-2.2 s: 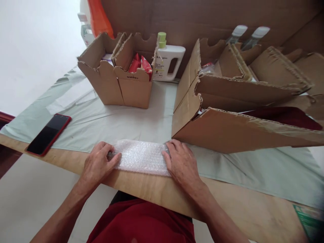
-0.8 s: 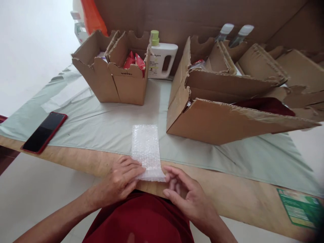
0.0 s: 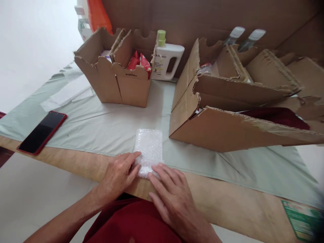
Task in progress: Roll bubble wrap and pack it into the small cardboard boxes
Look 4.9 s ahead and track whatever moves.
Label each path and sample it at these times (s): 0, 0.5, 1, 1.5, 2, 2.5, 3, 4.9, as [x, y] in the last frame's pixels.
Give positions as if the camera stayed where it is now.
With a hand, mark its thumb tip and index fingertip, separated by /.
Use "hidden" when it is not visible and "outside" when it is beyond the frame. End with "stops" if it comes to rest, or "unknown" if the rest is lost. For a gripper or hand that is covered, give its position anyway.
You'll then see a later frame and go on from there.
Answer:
bubble wrap sheet: [149, 153] [152, 160] [152, 154] [158, 194] [198, 198] outside [274, 129] [179, 157]
cardboard box with dark red packets: [235, 118] [235, 118] [235, 118] [235, 118] [235, 118] [235, 118] [240, 125] [173, 147]
left hand: [137, 162]/[141, 155] [139, 167]/[145, 160] [138, 163]/[137, 152] [159, 192]/[161, 178] [177, 208]/[177, 179] [211, 166]/[230, 124] [198, 132]/[218, 134] [135, 157]/[130, 144]
right hand: [157, 183]/[149, 172] [160, 169]/[152, 164] [159, 163]/[155, 155] [159, 202]/[164, 163] [197, 192]/[189, 178] [310, 196]/[295, 174] [278, 127]/[265, 128] [221, 181]/[219, 160]

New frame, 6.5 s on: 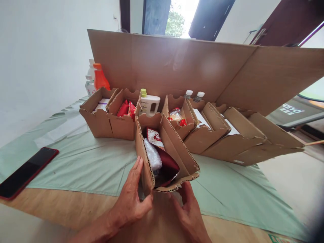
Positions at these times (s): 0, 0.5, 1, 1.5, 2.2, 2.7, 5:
bubble wrap sheet: [152, 155] [143, 146] [144, 121] [145, 113] stops
cardboard box with dark red packets: [162, 155] [153, 145] [149, 126] [149, 118] stops
cardboard box with bright red snack bags: [124, 115] [124, 115] [124, 115] [124, 115] [124, 115] [132, 158] [189, 152]
left hand: [148, 191]/[143, 159] [132, 175]/[136, 146] [133, 148]/[133, 145] [146, 147]/[147, 139] [103, 190]/[111, 187] [83, 193]/[86, 177] [67, 132]/[63, 128]
right hand: [168, 191]/[172, 174] [157, 187]/[161, 169] [159, 158]/[161, 146] [157, 166]/[153, 159] [129, 129]/[129, 112] [152, 180]/[147, 176] unknown

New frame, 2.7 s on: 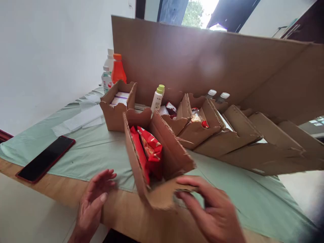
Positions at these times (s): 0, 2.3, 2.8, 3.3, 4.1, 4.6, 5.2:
cardboard box with bright red snack bags: [154, 159] [214, 158] stops
bubble wrap sheet: hidden [87, 116] [84, 116] [124, 163] [191, 204] [188, 205] [194, 209]
left hand: [104, 189]/[105, 172] [83, 125]/[79, 120] [71, 115]/[72, 117] [148, 184]/[147, 186] [178, 205]/[185, 202] [160, 200]/[167, 196] [146, 179]/[143, 178]

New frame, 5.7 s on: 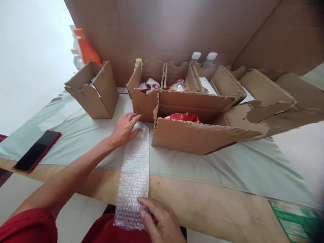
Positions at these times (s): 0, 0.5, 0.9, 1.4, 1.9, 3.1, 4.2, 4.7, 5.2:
cardboard box with bright red snack bags: [200, 125] [200, 125] [200, 125] [200, 125] [200, 125] [200, 125] [202, 123] [197, 123] [209, 166]
bubble wrap sheet: [134, 175] [137, 151] [137, 150] [135, 156] [135, 164] [134, 183] [187, 144] [215, 124] [235, 163]
left hand: [136, 128]/[140, 119] [116, 173]/[121, 157] [119, 162]/[124, 148] [123, 176]/[130, 166] [122, 179]/[128, 171] [132, 184]/[136, 173] [165, 132]/[177, 131] [160, 137]/[150, 111] [161, 175]/[153, 148]
right hand: [144, 211]/[134, 199] [158, 172]/[149, 164] [147, 179]/[137, 170] [145, 178]/[137, 172] [142, 178]/[136, 173] [144, 190]/[144, 174] unknown

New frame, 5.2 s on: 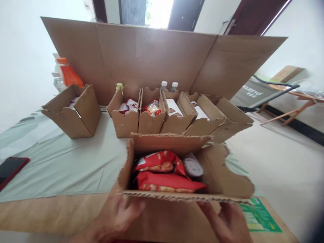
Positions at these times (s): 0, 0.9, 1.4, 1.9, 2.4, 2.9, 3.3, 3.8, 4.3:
cardboard box with bright red snack bags: [175, 172] [126, 169] [116, 172] [109, 150] [92, 132] [92, 123] [100, 114] [97, 108] [97, 108]
bubble wrap sheet: [193, 167] [146, 160] [131, 175] [116, 165] [96, 145] [95, 131] hidden hidden hidden
cardboard box with tissue packs: [74, 111] [74, 111] [74, 111] [74, 111] [74, 111] [74, 111] [74, 111] [74, 111] [67, 133]
left hand: [138, 188]/[131, 163] [96, 195]/[96, 191] [74, 178]/[63, 164] [81, 169]/[81, 150] [63, 143]/[76, 136] [85, 150]/[85, 141] [108, 141]/[108, 132] [68, 122]/[66, 109] [64, 147]/[66, 152]
right hand: [193, 188]/[193, 189] [148, 185]/[149, 181] unknown

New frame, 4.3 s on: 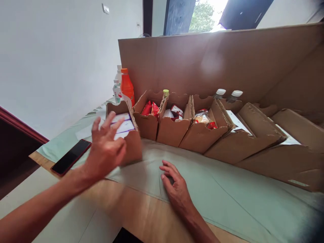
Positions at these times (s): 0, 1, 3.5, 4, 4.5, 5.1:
cardboard box with tissue packs: [124, 132] [177, 154] [213, 163] stops
bubble wrap sheet: hidden hidden [101, 113] [118, 136] [164, 202] [203, 216]
left hand: [127, 145]/[128, 150] [131, 151]/[141, 146] [96, 104]/[95, 102] unknown
right hand: [163, 175]/[157, 169] [200, 192]/[208, 166] unknown

